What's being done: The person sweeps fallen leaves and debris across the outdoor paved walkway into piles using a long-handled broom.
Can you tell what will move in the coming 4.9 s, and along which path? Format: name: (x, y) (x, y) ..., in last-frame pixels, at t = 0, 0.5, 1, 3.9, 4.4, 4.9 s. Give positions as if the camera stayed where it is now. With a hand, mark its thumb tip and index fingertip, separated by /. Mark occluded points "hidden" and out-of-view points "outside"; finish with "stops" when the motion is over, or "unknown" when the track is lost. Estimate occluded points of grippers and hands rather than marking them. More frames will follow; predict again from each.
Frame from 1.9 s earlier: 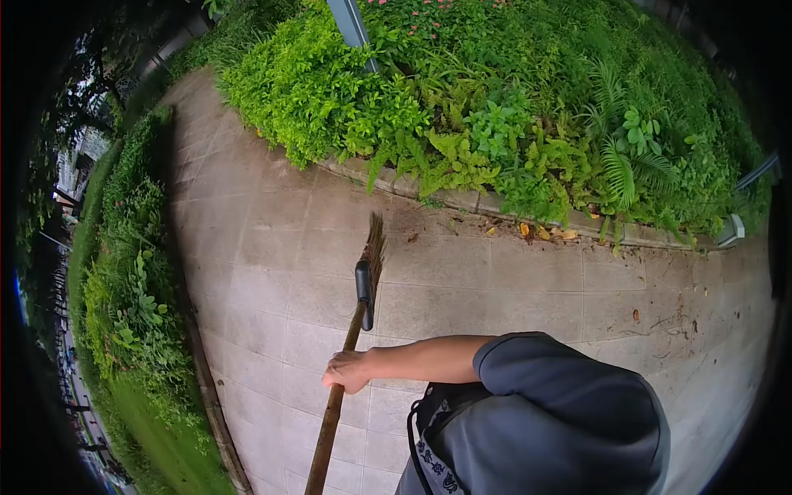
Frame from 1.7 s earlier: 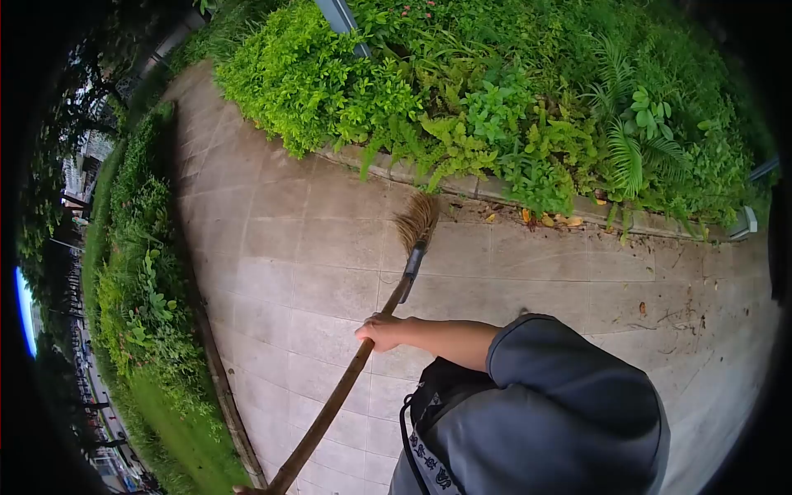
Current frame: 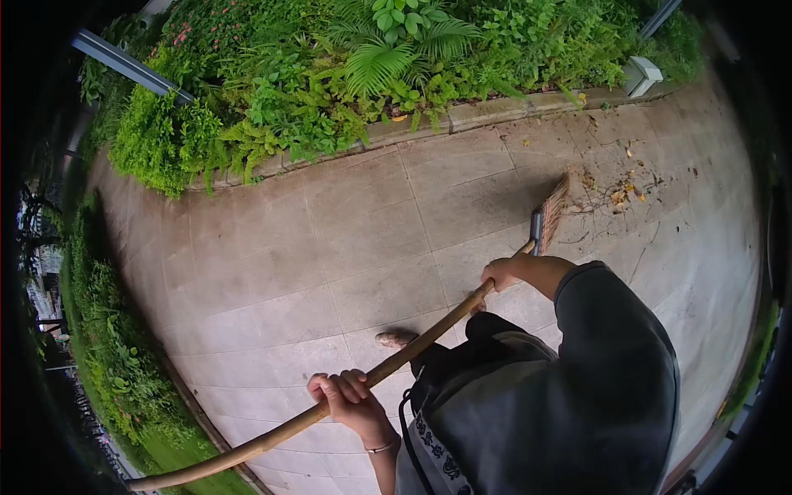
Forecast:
long wooden-handled straw broom: (480, 292) (524, 384) hidden (710, 269) (702, 209) (683, 147)
left hand: (319, 388)/(325, 385) outside unknown
right hand: (499, 290)/(492, 289) (521, 356)/(520, 354) unknown

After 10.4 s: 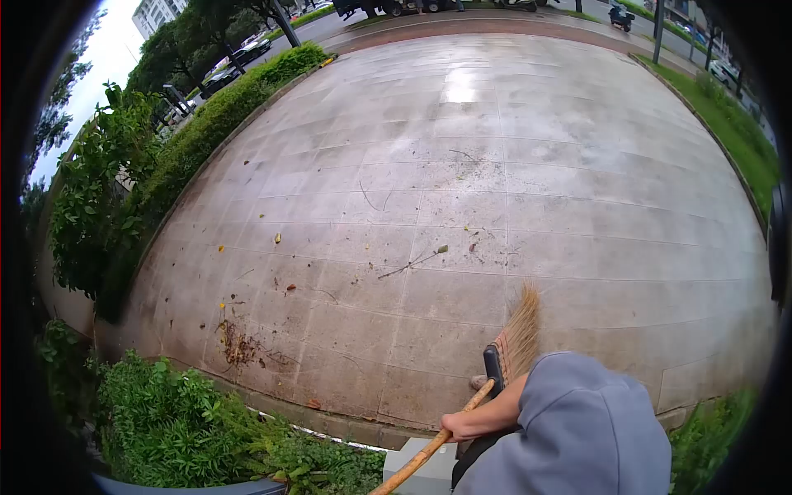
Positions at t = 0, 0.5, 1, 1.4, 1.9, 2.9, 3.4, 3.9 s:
long wooden-handled straw broom: hidden hidden hidden (531, 331) (540, 292) (549, 231) (514, 196) (477, 164)

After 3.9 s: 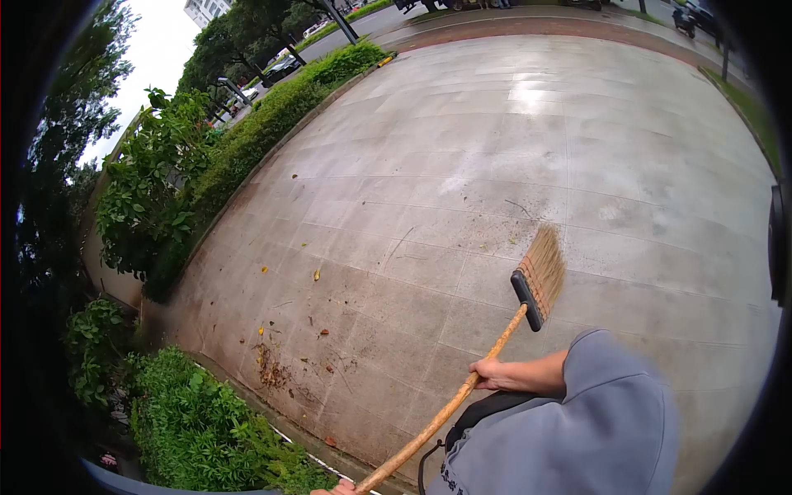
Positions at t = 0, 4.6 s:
long wooden-handled straw broom: (495, 350) (452, 105)
left hand: outside (375, 111)/(382, 113)
right hand: (467, 369)/(471, 368) (458, 138)/(460, 141)

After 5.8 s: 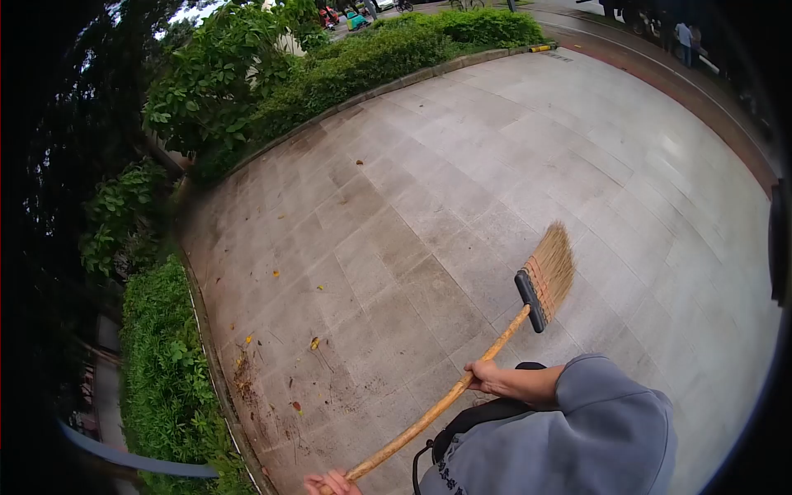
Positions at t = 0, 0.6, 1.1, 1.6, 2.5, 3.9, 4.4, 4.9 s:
long wooden-handled straw broom: (494, 350) (483, 262) (451, 219) (425, 188) hidden (375, 91) (373, 81) (371, 73)
left hand: (306, 486)/(322, 483) (352, 357)/(375, 356) unknown
right hand: (464, 367)/(468, 368) (461, 311)/(461, 314) unknown

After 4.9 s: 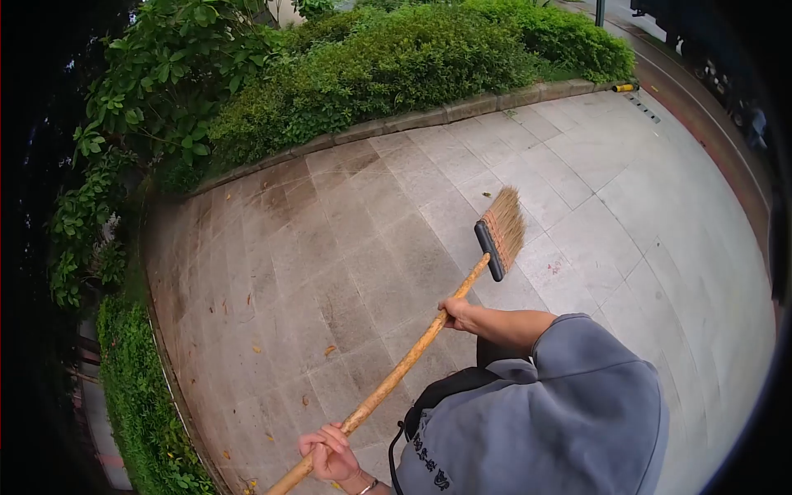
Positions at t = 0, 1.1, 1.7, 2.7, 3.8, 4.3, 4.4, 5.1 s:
long wooden-handled straw broom: (459, 295) (395, 194) (490, 136) (432, 118) (337, 98) (322, 128) (303, 130) (260, 134)
left hand: (316, 445)/(322, 441) (318, 315)/(337, 312) (416, 93)/(422, 100) (344, 131)/(352, 131) (371, 53)/(370, 60) (252, 93)/(254, 96) (238, 94)/(240, 97) (215, 137)/(216, 134)
right hand: (437, 306)/(440, 307) (395, 228)/(394, 229) (495, 172)/(496, 173) (418, 148)/(421, 155) (335, 140)/(335, 140) (338, 167)/(338, 168) (321, 172)/(321, 172) (271, 155)/(272, 156)

